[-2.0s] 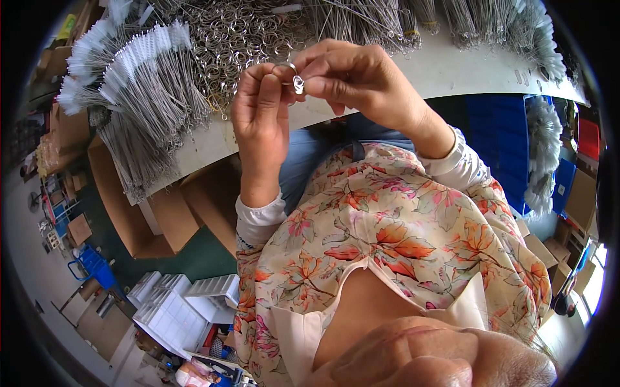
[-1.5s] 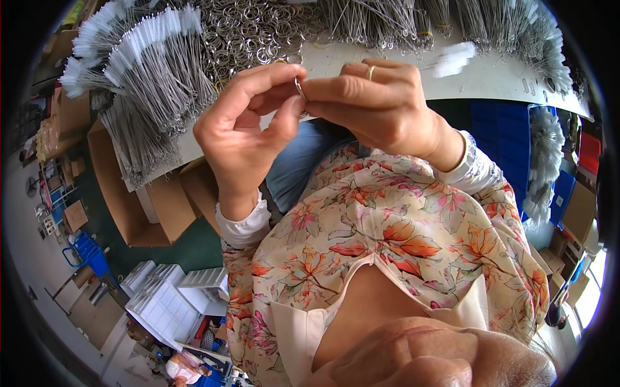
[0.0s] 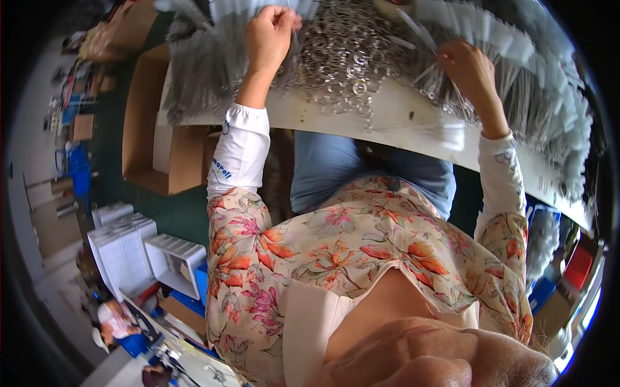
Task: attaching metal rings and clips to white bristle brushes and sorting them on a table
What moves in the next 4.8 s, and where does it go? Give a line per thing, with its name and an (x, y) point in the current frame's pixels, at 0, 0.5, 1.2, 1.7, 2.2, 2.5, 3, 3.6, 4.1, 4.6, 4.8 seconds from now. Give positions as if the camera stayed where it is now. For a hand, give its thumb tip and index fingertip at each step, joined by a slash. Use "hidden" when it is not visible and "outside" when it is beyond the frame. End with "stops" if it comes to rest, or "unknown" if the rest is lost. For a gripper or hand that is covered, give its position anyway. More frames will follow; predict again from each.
bunch of white bristle brushes: (428, 132) (428, 132) (428, 132) (428, 132) (428, 132) (428, 132) hidden hidden (429, 132) (443, 135) (424, 145)
metal split ring: (368, 129) (368, 129) (368, 129) (368, 129) (368, 129) (368, 129) (368, 129) (368, 129) (372, 127) (376, 125) (382, 127)
bunch of white bristle brushes: (418, 39) (478, 54) (537, 82) (541, 87) (546, 94) (550, 99) (423, 157) (415, 131) (520, 177) (458, 147) (459, 151)
left hand: (292, 12)/(291, 11) (195, 70)/(189, 72) (188, 66)/(186, 68) (162, 72)/(169, 74) (164, 70)/(178, 68) (326, 43)/(340, 36) (447, 126)/(451, 114) (417, 168)/(436, 82) (396, 145)/(392, 128) (372, 119)/(370, 120) (373, 117)/(381, 109)
right hand: (442, 56)/(443, 53) (519, 9)/(510, 12) (537, 92)/(538, 89) unknown

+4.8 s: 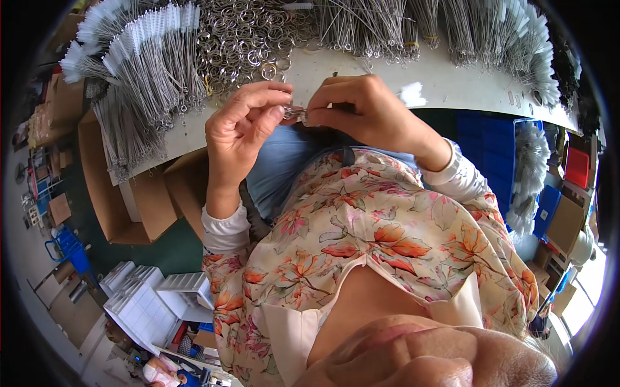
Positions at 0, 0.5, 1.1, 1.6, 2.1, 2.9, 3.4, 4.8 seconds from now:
bunch of white bristle brushes: (358, 104) (321, 130) (320, 127) (295, 124) (272, 131) (232, 210) hidden hidden
metal split ring: (289, 112) (300, 104) (296, 101) (287, 103) (251, 117) hidden hidden hidden
bunch of white bristle brushes: (392, 100) (346, 120) (310, 110) (302, 120) (272, 147) (230, 212) hidden hidden
left hand: (275, 105)/(280, 93) (286, 112)/(287, 80) (289, 98)/(293, 83) (283, 96)/(284, 94) (240, 107)/(249, 103) (236, 171)/(235, 170) (200, 199)/(200, 195) outside
right hand: (320, 116)/(314, 111) (328, 97)/(321, 108) (309, 105)/(307, 104) (301, 102)/(297, 100) (274, 124)/(272, 120) (306, 110)/(305, 106) (300, 121)/(299, 119) outside

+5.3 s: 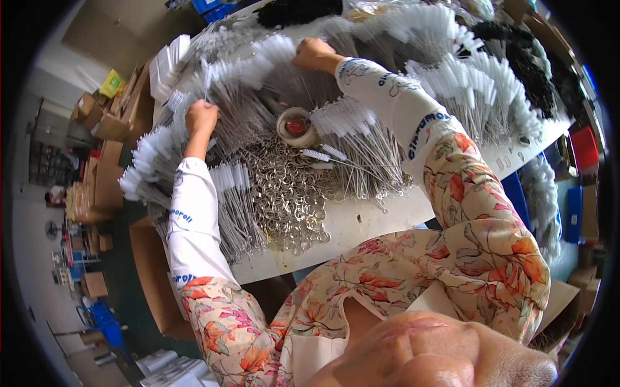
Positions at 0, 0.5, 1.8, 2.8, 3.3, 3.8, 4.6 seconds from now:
bunch of white bristle brushes: (204, 89) (133, 113) (264, 265) (360, 230) (365, 238) (419, 204) (327, 217)
left hand: (214, 107)/(211, 109) (146, 111)/(147, 113) (242, 249)/(253, 242) (339, 228)/(336, 220) (355, 254)/(349, 243) (291, 187)/(284, 192) (295, 214)/(302, 213)
right hand: (295, 62)/(302, 59) (406, 7)/(416, 9) (351, 23)/(355, 20) (336, 185)/(322, 192) (358, 248)/(359, 245) (370, 235)/(371, 233) (321, 229)/(316, 225)

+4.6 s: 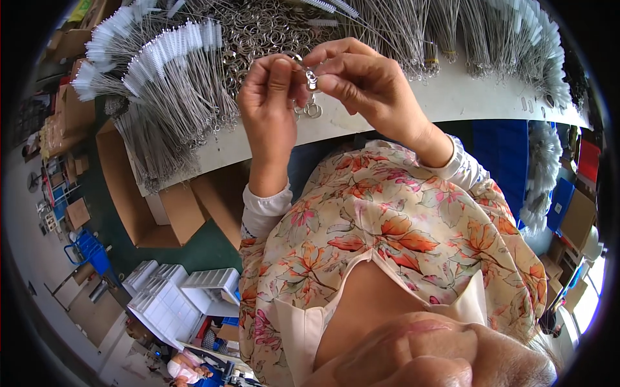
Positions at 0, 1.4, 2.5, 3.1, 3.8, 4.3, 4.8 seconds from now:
bunch of white bristle brushes: (325, 85) (316, 103) (382, 105) stops
metal split ring: (300, 70) (304, 93) (319, 126) stops
left hand: (283, 63)/(294, 65) (300, 102)/(296, 78) (155, 136)/(155, 137) (133, 134)/(134, 135) (154, 95)/(152, 99) (106, 82)/(105, 76) (130, 96)/(136, 83)
right hand: (322, 84)/(314, 79) (322, 95)/(311, 100) (373, 49)/(374, 43) (367, 7)/(371, 3) (528, 35)/(524, 30) (505, 24)/(507, 21) (549, 46)/(549, 47)

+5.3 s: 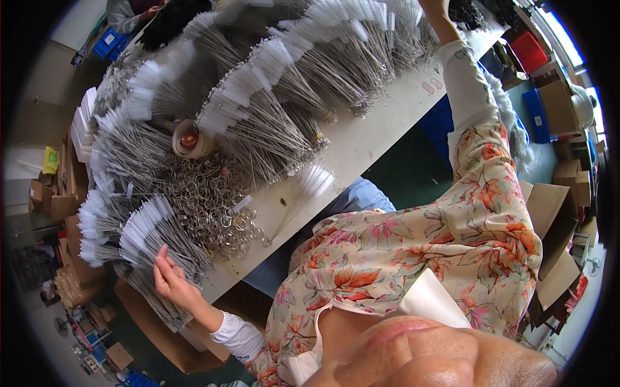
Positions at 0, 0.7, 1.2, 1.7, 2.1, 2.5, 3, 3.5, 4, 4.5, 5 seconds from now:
bunch of white bristle brushes: (304, 195) hidden hidden hidden (305, 195) (294, 211) (267, 237) (253, 244) (257, 262) (256, 264) (257, 267)
metal split ring: (265, 242) (265, 242) (265, 242) (265, 242) (265, 243) (240, 252) (235, 254) (220, 260) (225, 262) (230, 258) (231, 271)
bunch of white bristle brushes: hidden (264, 243) (234, 221) (270, 248) (398, 132) (298, 208) (272, 241) (243, 258) (262, 260) (264, 259) (262, 271)
left hand: (157, 258)/(162, 246) (240, 201)/(230, 198) (223, 249)/(134, 226) (273, 255)/(262, 248) (269, 241)/(260, 241) (235, 249)/(233, 243) (235, 253)/(230, 244) (228, 257)/(209, 249) (221, 259)/(215, 245) (224, 255)/(223, 247) (223, 266)/(228, 258)
right hand: outside (238, 163)/(229, 178) (242, 229)/(243, 231) (267, 250)/(278, 255) (350, 150)/(346, 146) (262, 246)/(257, 245) (251, 245)/(253, 245) (225, 254)/(229, 253) (236, 255)/(236, 251) (238, 251)/(236, 250) (241, 262)/(239, 260)

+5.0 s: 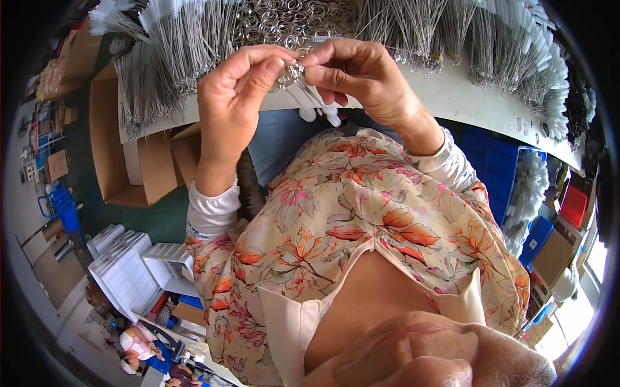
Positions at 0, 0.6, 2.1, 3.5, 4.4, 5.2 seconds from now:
bunch of white bristle brushes: (302, 103) (223, 139) hidden hidden hidden hidden
metal split ring: (293, 71) (202, 118) hidden hidden hidden hidden
bunch of white bristle brushes: (323, 104) (232, 136) hidden hidden hidden hidden
bunch of white bristle brushes: hidden hidden hidden hidden (103, 148) (121, 151)
left hand: (283, 61)/(293, 60) (184, 107)/(198, 97) outside unknown
right hand: (310, 74)/(302, 73) (315, 89)/(309, 84) (362, 103)/(355, 102) outside unknown

